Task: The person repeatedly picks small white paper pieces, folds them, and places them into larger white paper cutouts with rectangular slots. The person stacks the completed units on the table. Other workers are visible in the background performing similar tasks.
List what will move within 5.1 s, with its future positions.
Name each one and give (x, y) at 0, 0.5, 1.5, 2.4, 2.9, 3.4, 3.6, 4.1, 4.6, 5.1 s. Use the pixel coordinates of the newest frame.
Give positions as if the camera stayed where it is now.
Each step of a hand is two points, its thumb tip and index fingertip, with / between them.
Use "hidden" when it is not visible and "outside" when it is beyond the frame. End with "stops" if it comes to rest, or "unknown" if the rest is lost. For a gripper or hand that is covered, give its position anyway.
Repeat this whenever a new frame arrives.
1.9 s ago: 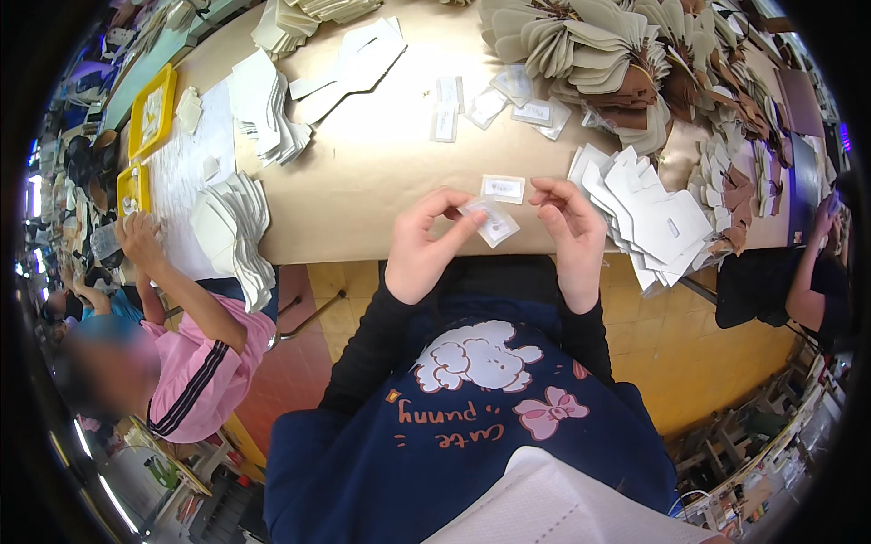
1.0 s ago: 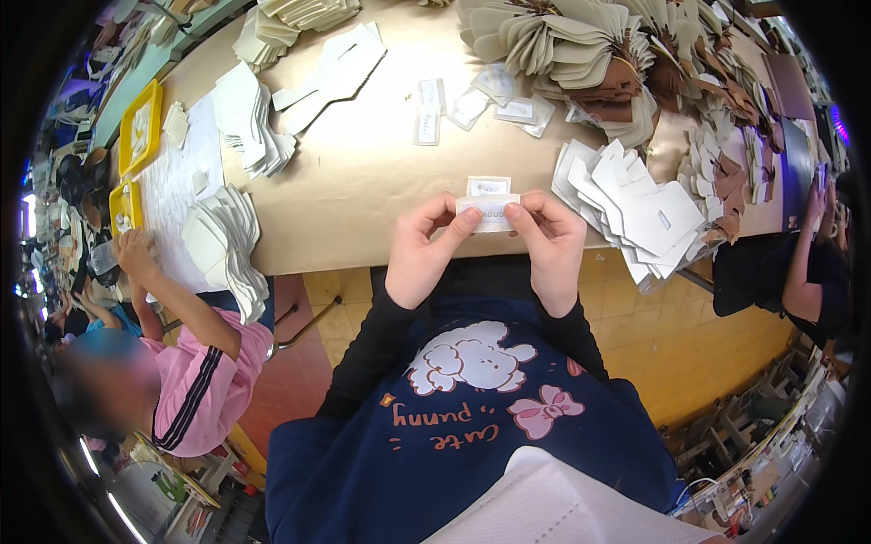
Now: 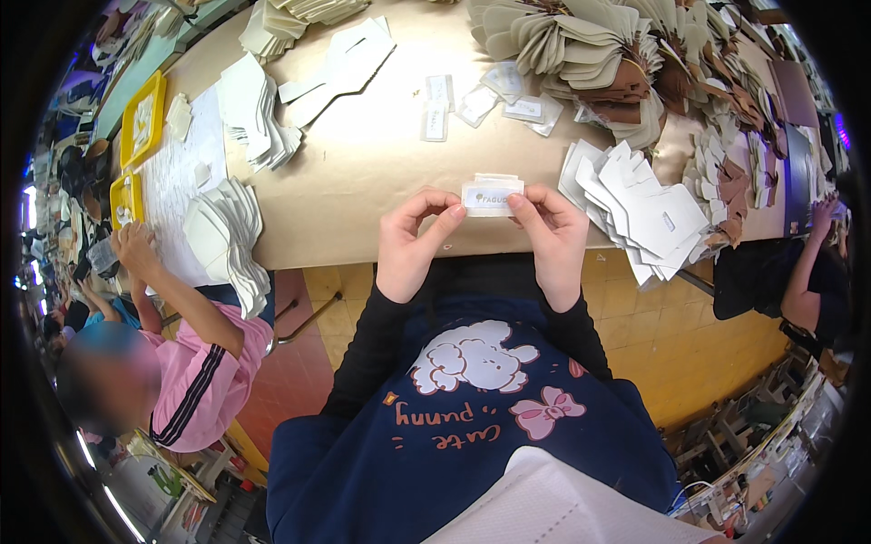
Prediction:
small white rectangular backing piece: (491, 199) (474, 205) (497, 215) (516, 211) (504, 267) (447, 213) stops
small printed label strip: (491, 200) (474, 205) (499, 208) (525, 193) (579, 153) (535, 175) (531, 189) (466, 221) (458, 227) (453, 227)
left hand: (457, 212)/(460, 208) (468, 213)/(465, 210) (488, 221)/(485, 217) (507, 214)/(501, 215) (490, 261)/(481, 271) (435, 219)/(422, 220) (446, 233)/(438, 210) (452, 240)/(459, 226) (437, 229)/(443, 223) (440, 235)/(445, 227)
right hand: (511, 197)/(511, 194) (485, 217)/(485, 204) (508, 206)/(508, 206) (532, 187)/(527, 190) (596, 149)/(585, 148) (560, 175)/(551, 174) (550, 189)/(545, 189) (480, 235)/(480, 230) (472, 228)/(474, 227) (460, 231)/(452, 201)

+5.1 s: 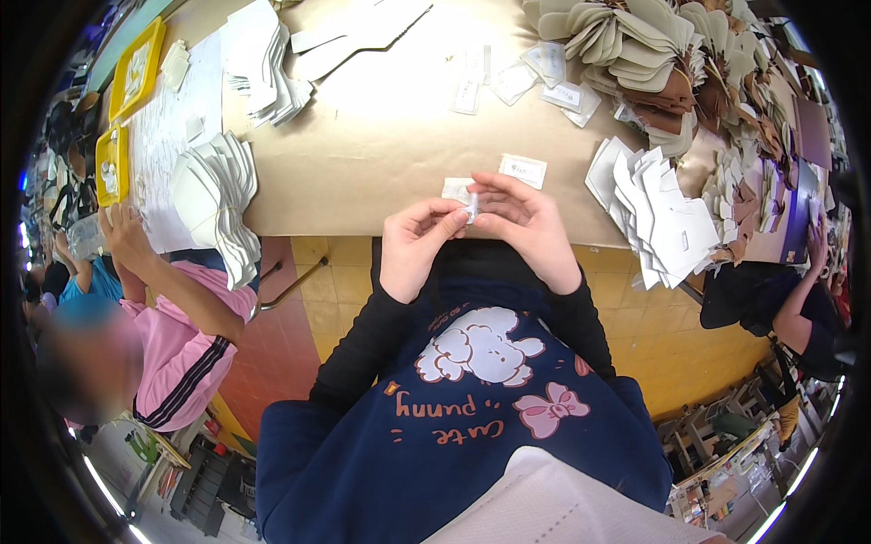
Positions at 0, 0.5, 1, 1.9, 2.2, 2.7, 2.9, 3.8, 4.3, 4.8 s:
small printed label strip: (472, 208) (469, 199) (467, 192) stops
left hand: (458, 215)/(463, 206) (431, 199)/(428, 182) (439, 199)/(435, 185) (446, 191)/(433, 183) (445, 195)/(441, 192) (443, 199)/(454, 195) (442, 216)/(458, 199) (441, 226)/(452, 198) (443, 218)/(453, 189) (454, 204)/(448, 173)
right hand: (480, 214)/(474, 179) (473, 199)/(472, 193) (466, 192)/(467, 187) (483, 195)/(485, 181) (486, 195)/(485, 186) (483, 195)/(483, 186) (487, 201)/(489, 187) (474, 224)/(474, 187) (482, 223)/(481, 186) (493, 216)/(490, 184)

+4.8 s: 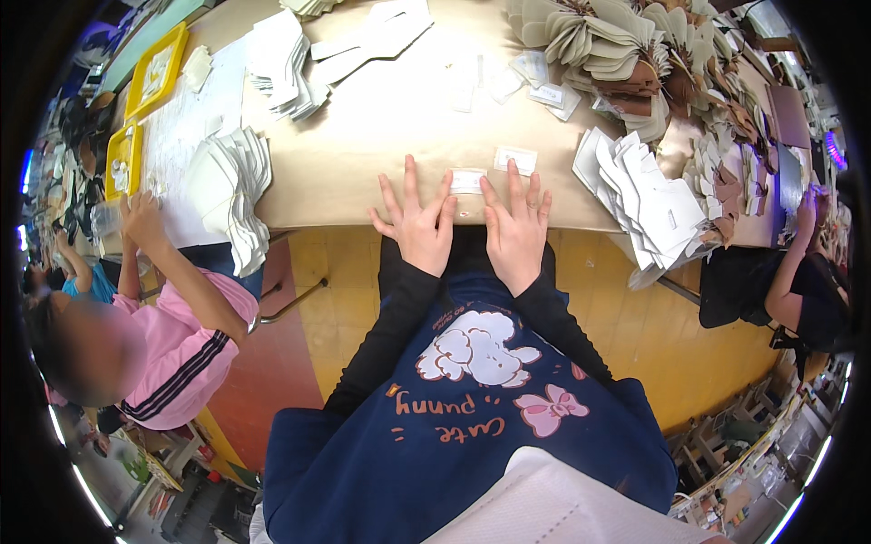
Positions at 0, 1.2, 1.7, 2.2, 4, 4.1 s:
large white cutout with rectangular slot: (391, 30) (390, 30) (401, 29) (455, 188) (456, 172) (457, 172)
left hand: (454, 200)/(448, 172) (382, 51)/(351, 37) (372, 55)/(367, 49) (439, 196)/(428, 190) stops
right hand: (491, 209)/(486, 180) (516, 188)/(517, 174) (519, 187)/(520, 169) (491, 208)/(493, 215) (488, 199)/(498, 212) (488, 199)/(498, 212)

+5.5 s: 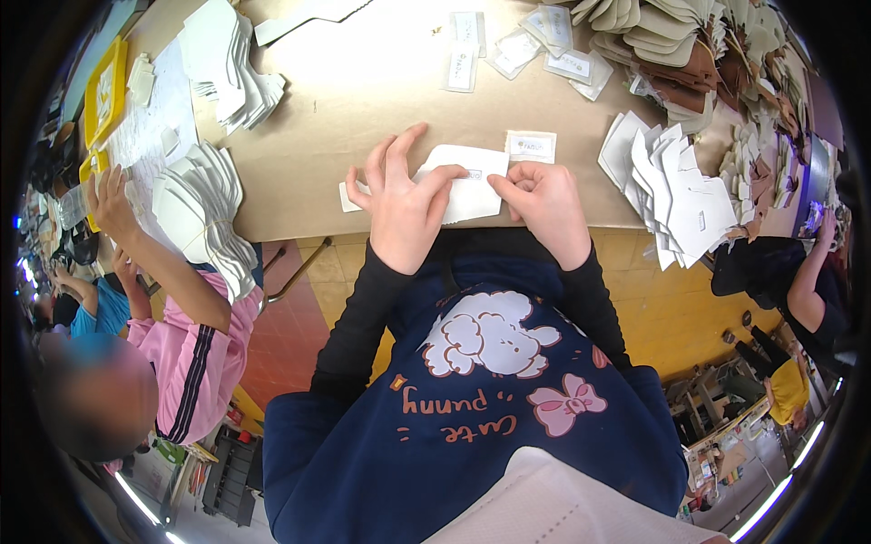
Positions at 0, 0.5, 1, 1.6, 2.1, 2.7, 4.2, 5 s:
small printed label strip: (471, 174) (471, 174) (471, 174) (471, 174) (486, 178) (505, 185) (464, 143) (472, 148)
large white cutout with rectangular slot: (463, 186) (463, 187) (460, 185) (458, 184) (482, 192) (493, 211) (518, 225) (512, 233)
left hand: (442, 186)/(455, 178) (439, 188)/(455, 181) (438, 187)/(424, 158) (443, 177)/(431, 160) (454, 185)/(457, 166) (460, 192)/(474, 160) (472, 194)/(482, 148) (460, 160)/(458, 133)
right hand: (493, 179)/(504, 195) (494, 180)/(503, 195) (493, 180)/(505, 194) (491, 176)/(505, 190) (529, 179)/(519, 170) (535, 184)/(525, 167) (553, 212)/(550, 204) (540, 227)/(537, 218)

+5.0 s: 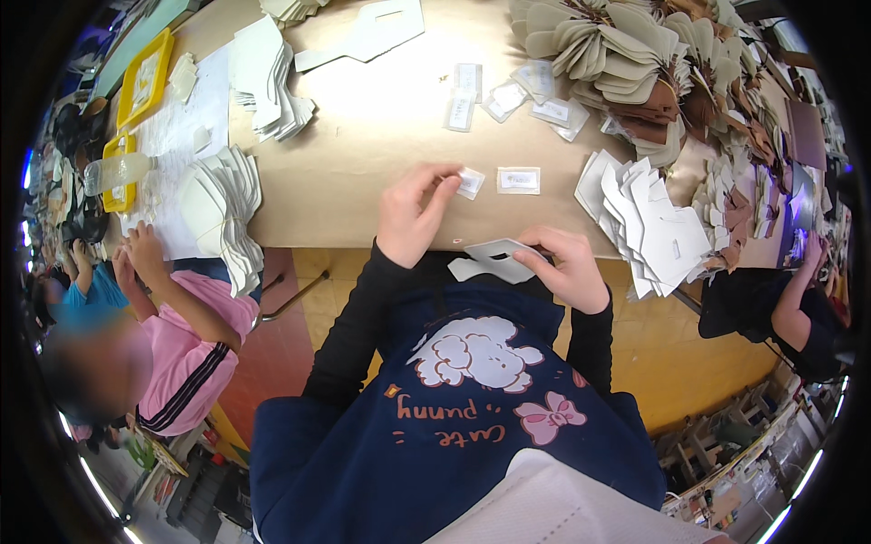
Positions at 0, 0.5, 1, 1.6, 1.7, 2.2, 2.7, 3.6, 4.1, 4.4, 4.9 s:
large white cutout with rectangular slot: (497, 258) (450, 214) (472, 278) (466, 231) (463, 219) (460, 198) stops
left hand: (454, 190)/(454, 168) (420, 194)/(424, 180) (441, 175)/(441, 167) (379, 186)/(369, 140) (412, 195)/(394, 144) (438, 194)/(429, 186) stops
right hand: (522, 253)/(519, 246) (482, 212)/(480, 214) (499, 260)/(496, 254) (499, 219)/(493, 214) (498, 205)/(491, 202) (489, 191)/(498, 201) stops

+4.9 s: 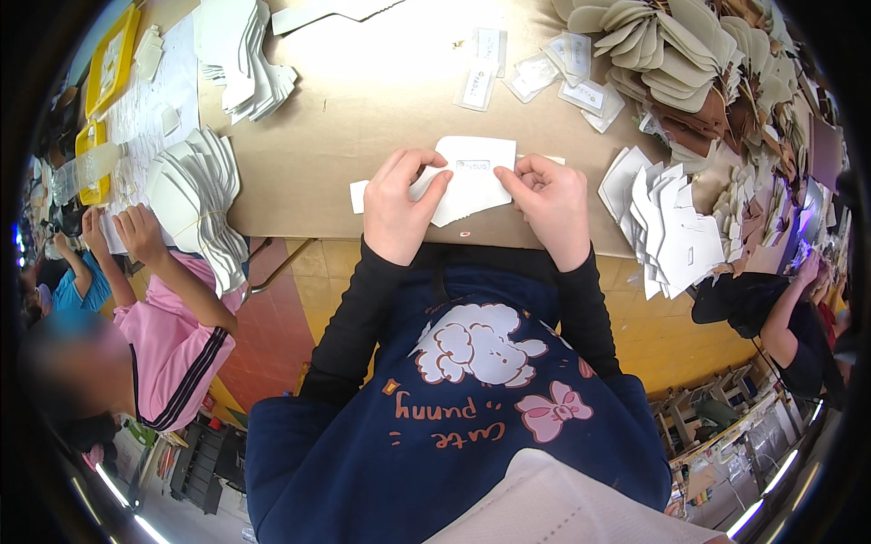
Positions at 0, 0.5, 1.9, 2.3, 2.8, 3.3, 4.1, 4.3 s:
large white cutout with rectangular slot: (468, 178) (469, 178) (469, 184) (470, 187) (574, 244) (606, 286) (723, 285) (723, 285)
left hand: (443, 174)/(435, 165) (443, 174)/(436, 164) (454, 174)/(451, 156) (454, 172)/(443, 133) (452, 179)/(462, 163) (464, 181)/(469, 168) (437, 141)/(437, 117) (499, 166)/(498, 144)
right hand: (502, 172)/(512, 181) (502, 172)/(515, 183) (502, 173)/(483, 152) (495, 169)/(489, 133) (497, 201)/(494, 174) (543, 219)/(541, 193) (715, 281)/(729, 275) (676, 249)/(688, 234)

